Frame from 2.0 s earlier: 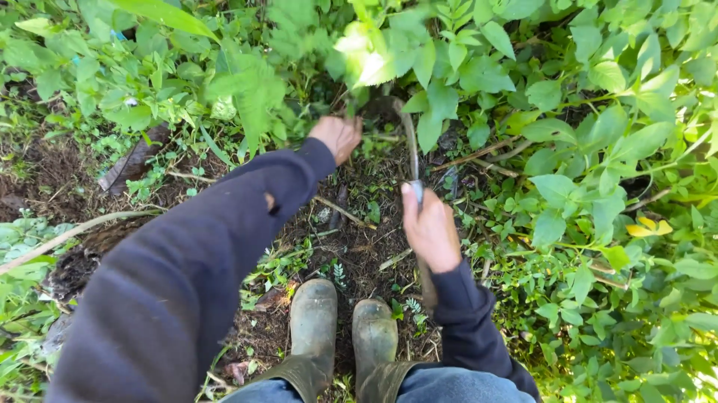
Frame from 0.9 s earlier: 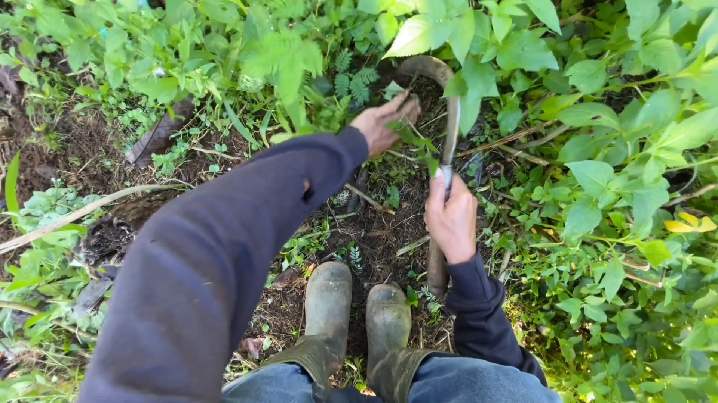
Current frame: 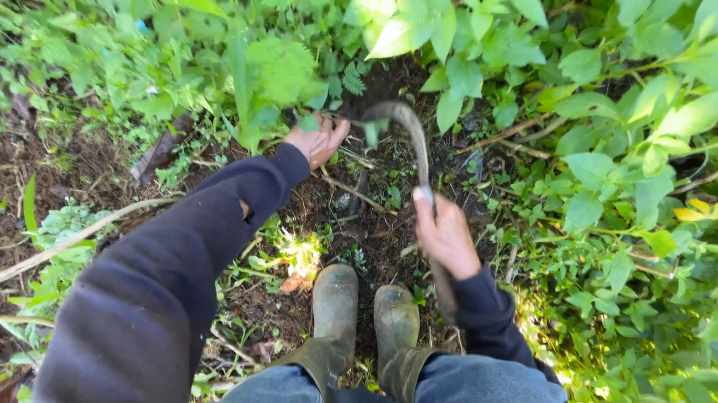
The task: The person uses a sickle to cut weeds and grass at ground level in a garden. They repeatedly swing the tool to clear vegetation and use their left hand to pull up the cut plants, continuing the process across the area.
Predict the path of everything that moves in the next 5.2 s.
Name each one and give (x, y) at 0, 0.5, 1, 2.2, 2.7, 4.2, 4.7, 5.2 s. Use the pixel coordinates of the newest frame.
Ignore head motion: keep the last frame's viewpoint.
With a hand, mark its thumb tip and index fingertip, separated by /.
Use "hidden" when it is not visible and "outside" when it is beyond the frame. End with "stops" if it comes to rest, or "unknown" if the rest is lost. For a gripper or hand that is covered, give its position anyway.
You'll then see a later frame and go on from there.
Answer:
curved sickle with wooden handle: (424, 182) (404, 154) (405, 199) (405, 178) (381, 216) (325, 177) (340, 191) (332, 223)
bunch of leafy green weeds: (289, 103) (294, 109) (273, 150) (284, 146) (261, 170) (255, 169) (255, 168) (256, 182)
left hand: (332, 139)/(335, 132) (329, 141)/(337, 132) (313, 169)/(324, 152) (306, 164)/(299, 155) (293, 181)/(296, 170) (280, 195)/(278, 183) (281, 201)/(284, 195) (283, 198)/(281, 194)
right hand: (415, 190)/(409, 213) (398, 162)/(395, 187) (398, 196)/(400, 223) (393, 196)/(386, 211) (373, 217)/(381, 238) (320, 199)/(341, 207) (328, 206)/(351, 218) (325, 237)/(343, 241)

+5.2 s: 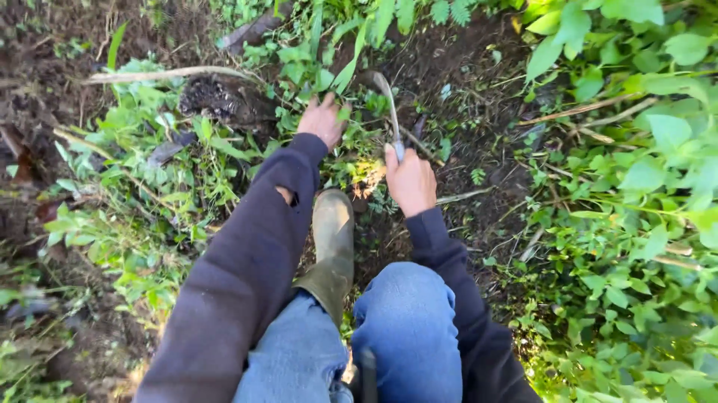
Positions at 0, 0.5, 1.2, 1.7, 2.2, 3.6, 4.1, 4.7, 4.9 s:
curved sickle with wooden handle: (397, 139) (397, 175) (433, 162) (414, 163) (398, 175) (379, 206) (397, 206) (433, 159) (411, 172)
bunch of leafy green weeds: (320, 101) (316, 131) (323, 144) (288, 135) stops
left hand: (343, 120)/(342, 116) (337, 147)/(343, 131) (354, 149)/(349, 140) (355, 132)/(354, 127) (350, 141)/(353, 136) (332, 180)/(348, 151) (329, 190)/(348, 150) (330, 192)/(349, 150) (338, 188)/(350, 143)
right hand: (389, 147)/(398, 162) (387, 181)/(397, 197) (423, 170)/(426, 191) (401, 175)/(406, 193) (391, 181)/(399, 199) (375, 212)/(387, 225) (385, 216)/(402, 229) (416, 169)/(423, 186) (407, 175)/(406, 194)

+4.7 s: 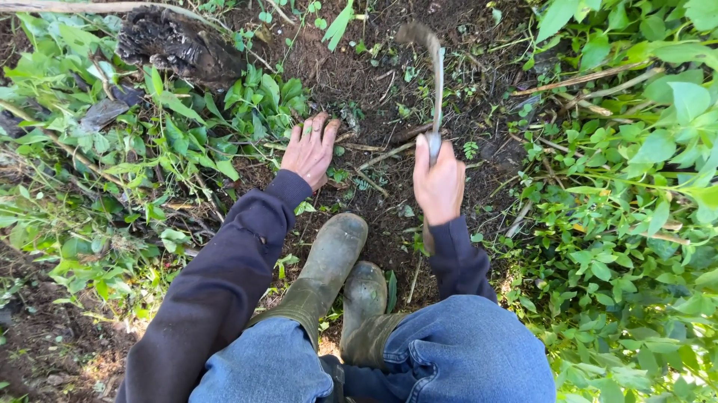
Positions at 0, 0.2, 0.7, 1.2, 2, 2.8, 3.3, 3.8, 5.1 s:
curved sickle with wooden handle: (435, 132) (409, 147) (445, 129) (434, 138) (441, 135) (387, 171) (376, 170) (377, 181) (261, 165)
bunch of leafy green weeds: (265, 105) (265, 105) (265, 105) (265, 105) (265, 105) (260, 87) (256, 108) (252, 117) (144, 119)
left hand: (314, 169)/(335, 120) (324, 164)/(338, 112) (388, 58)/(377, 43) (367, 68)/(369, 64) (337, 115)/(342, 116) (319, 131)/(323, 129) (304, 154)/(258, 135) (321, 137)/(273, 152) (231, 134)/(158, 136)
right hand: (416, 143)/(422, 163) (405, 150)/(403, 171) (430, 138)/(429, 152) (422, 146)/(422, 172) (422, 149)/(426, 176) (380, 183)/(392, 207) (369, 183)/(382, 202) (374, 211)/(383, 215) (259, 182)/(285, 192)

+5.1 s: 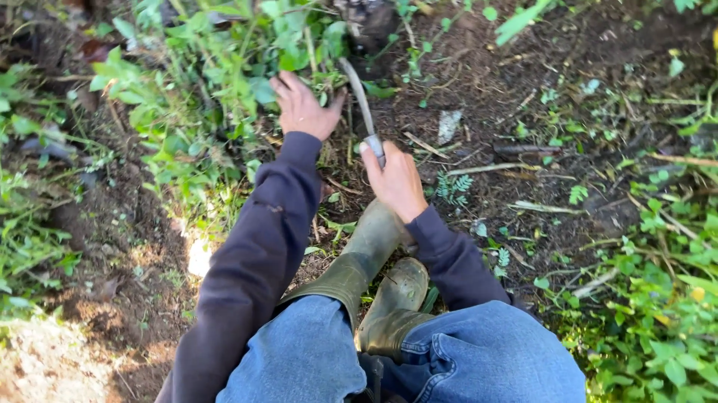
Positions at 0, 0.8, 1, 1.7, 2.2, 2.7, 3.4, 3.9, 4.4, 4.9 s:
curved sickle with wooden handle: (371, 134) (549, 167) (573, 182) (683, 127) (684, 80) (655, 61) (708, 69) (692, 39) outside outside
bunch of leafy green weeds: (294, 54) outside stops
left hand: (345, 94)/(281, 73) (477, 138)/(488, 89) (494, 126)/(515, 86) (584, 71)/(600, 62) outside outside outside outside (617, 3)/outside outside
right hand: (363, 150)/(381, 168) (528, 174)/(518, 196) (554, 186)/(542, 208) (651, 132)/(633, 146) (671, 89)/(641, 101) (636, 74)/(608, 96) (685, 71)/(662, 89) (663, 53)/(638, 80) (699, 68)/(681, 93) (710, 19)/(687, 36)

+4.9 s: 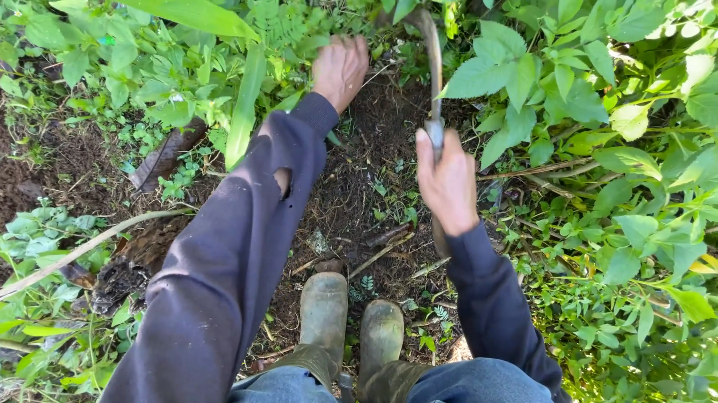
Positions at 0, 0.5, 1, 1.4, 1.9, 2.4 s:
curved sickle with wooden handle: (435, 116) (420, 118) (415, 145) (420, 153) (424, 165) (409, 141)
left hand: (356, 56)/(348, 44) (339, 93)/(349, 63) (332, 97)/(335, 86) (360, 91)/(365, 61) (344, 106)/(337, 114) (336, 110)/(338, 102)
right hand: (424, 138)/(423, 143) (411, 139)/(413, 151) (406, 156)/(410, 164) (411, 166)/(410, 177) (412, 175)/(412, 183) (397, 154)/(399, 171)

